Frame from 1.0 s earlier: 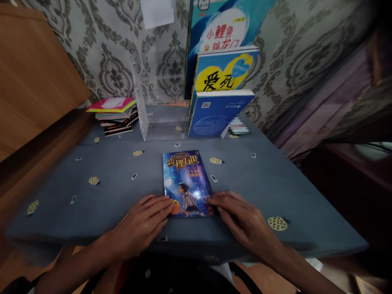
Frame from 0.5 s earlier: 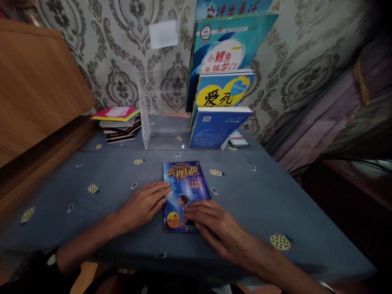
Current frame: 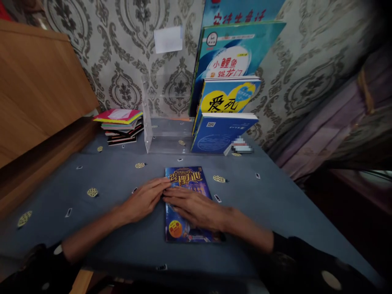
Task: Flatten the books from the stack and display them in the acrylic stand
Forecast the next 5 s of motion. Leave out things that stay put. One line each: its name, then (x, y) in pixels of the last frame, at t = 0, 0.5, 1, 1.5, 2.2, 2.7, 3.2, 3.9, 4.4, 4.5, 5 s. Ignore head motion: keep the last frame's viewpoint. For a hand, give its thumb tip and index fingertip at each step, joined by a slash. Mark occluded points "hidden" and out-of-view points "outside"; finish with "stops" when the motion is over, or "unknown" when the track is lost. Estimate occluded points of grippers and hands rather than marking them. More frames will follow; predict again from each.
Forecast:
left hand: (162, 192)/(173, 185) (163, 177)/(172, 169) (166, 179)/(174, 171) (172, 187)/(175, 171) (184, 224)/(194, 195) (181, 261)/(197, 225) (172, 264)/(197, 250) (175, 219)/(188, 202) (180, 194)/(183, 176) (180, 194)/(181, 174) (186, 195)/(181, 174)
right hand: (173, 209)/(161, 201) (170, 188)/(159, 180) (189, 182)/(181, 171) (198, 184)/(190, 171) (201, 209)/(189, 191) (205, 249)/(192, 217) (213, 278)/(191, 247) (191, 221)/(180, 199) (185, 187)/(181, 172) (186, 185)/(184, 170) (198, 178)/(194, 166)

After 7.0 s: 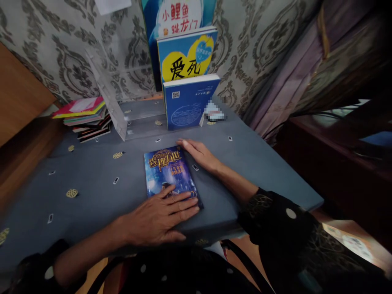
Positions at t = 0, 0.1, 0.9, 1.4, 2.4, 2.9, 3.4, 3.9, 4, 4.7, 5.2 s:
dark blue Charlie IX paperback with gold title: (171, 180) (171, 180) (174, 180) (185, 163) (183, 171) (183, 171) (183, 171) (183, 171) (183, 171) (191, 186) (197, 157)
left hand: (186, 238)/(201, 209) (181, 230)/(193, 199) (163, 152)/(162, 148) (159, 178)/(185, 167) (172, 156)/(176, 144) (194, 153)/(200, 142) (202, 201)/(217, 185) (182, 216)/(192, 184) (175, 198)/(180, 170) unknown
right hand: (181, 142)/(173, 145) (179, 146)/(173, 147) (190, 168)/(186, 151) (205, 160)/(192, 158) (204, 150)/(193, 145) (207, 143)/(202, 133) (207, 143)/(197, 140) (196, 160)/(190, 152) (195, 160)/(190, 152) (227, 212)/(213, 199) (233, 160)/(223, 142)

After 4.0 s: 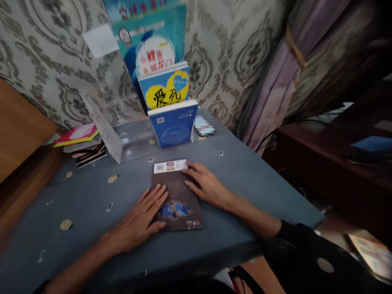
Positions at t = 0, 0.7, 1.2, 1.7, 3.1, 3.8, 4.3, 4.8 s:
dark blue Charlie IX paperback with gold title: (175, 194) (183, 209) (180, 182) (172, 110) (173, 127) stops
right hand: (186, 180)/(180, 171) (221, 237)/(204, 223) (214, 184)/(203, 166) (195, 107)/(187, 103) (193, 117)/(188, 118) (192, 120)/(188, 122) stops

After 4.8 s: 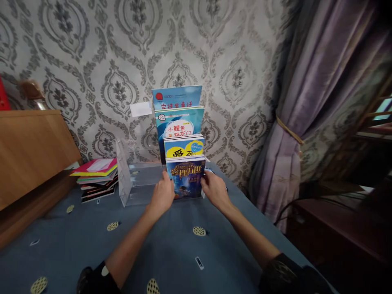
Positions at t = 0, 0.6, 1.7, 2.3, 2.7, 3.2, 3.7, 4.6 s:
thin pink book: (96, 166) (96, 166) (95, 165) (98, 165) (98, 166) (86, 172) (84, 181) (94, 268)
left hand: (171, 181)/(169, 175) (170, 181)/(168, 172) (103, 164)/(102, 163) (108, 173)/(106, 170) (103, 178)/(106, 172) (75, 188)/(85, 183) (72, 200)/(80, 189) (82, 272)/(88, 241)
right hand: (203, 178)/(199, 178) (202, 177)/(198, 174) (190, 214)/(191, 218) (190, 212)/(189, 216) (191, 212)/(190, 218) (192, 213)/(190, 219) stops

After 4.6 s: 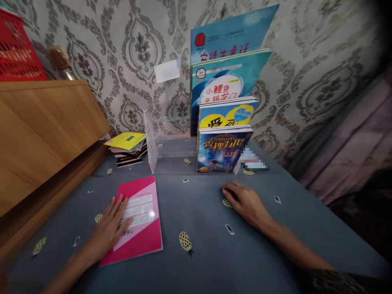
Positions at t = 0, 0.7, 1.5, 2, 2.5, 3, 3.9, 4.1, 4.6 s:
thin pink book: (135, 216) (208, 225) (211, 224) stops
left hand: (127, 218)/(128, 198) (197, 227)/(188, 201) (195, 200)/(189, 186) (208, 196)/(206, 185) (219, 196)/(225, 186) (219, 195)/(224, 187) (214, 195)/(214, 186) (203, 193)/(197, 186) (210, 194)/(213, 185)

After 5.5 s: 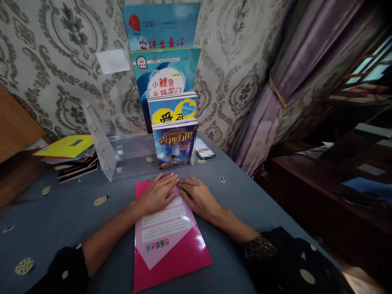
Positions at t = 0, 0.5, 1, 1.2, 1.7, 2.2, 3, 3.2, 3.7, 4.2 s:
left hand: (177, 192)/(182, 179) (180, 197)/(182, 182) (183, 202)/(183, 183) (181, 199)/(182, 182) (178, 192)/(182, 179) (176, 187)/(180, 177) (178, 198)/(184, 188) (180, 204)/(187, 193) (186, 229)/(197, 218) (193, 259)/(205, 247)
right hand: (180, 190)/(176, 190) (182, 194)/(175, 194) (184, 212)/(175, 197) (189, 255)/(179, 209) (197, 274)/(181, 226) (193, 261)/(180, 221) (192, 254)/(186, 203) (191, 254)/(189, 200) (190, 254)/(190, 198) (192, 252)/(184, 207)

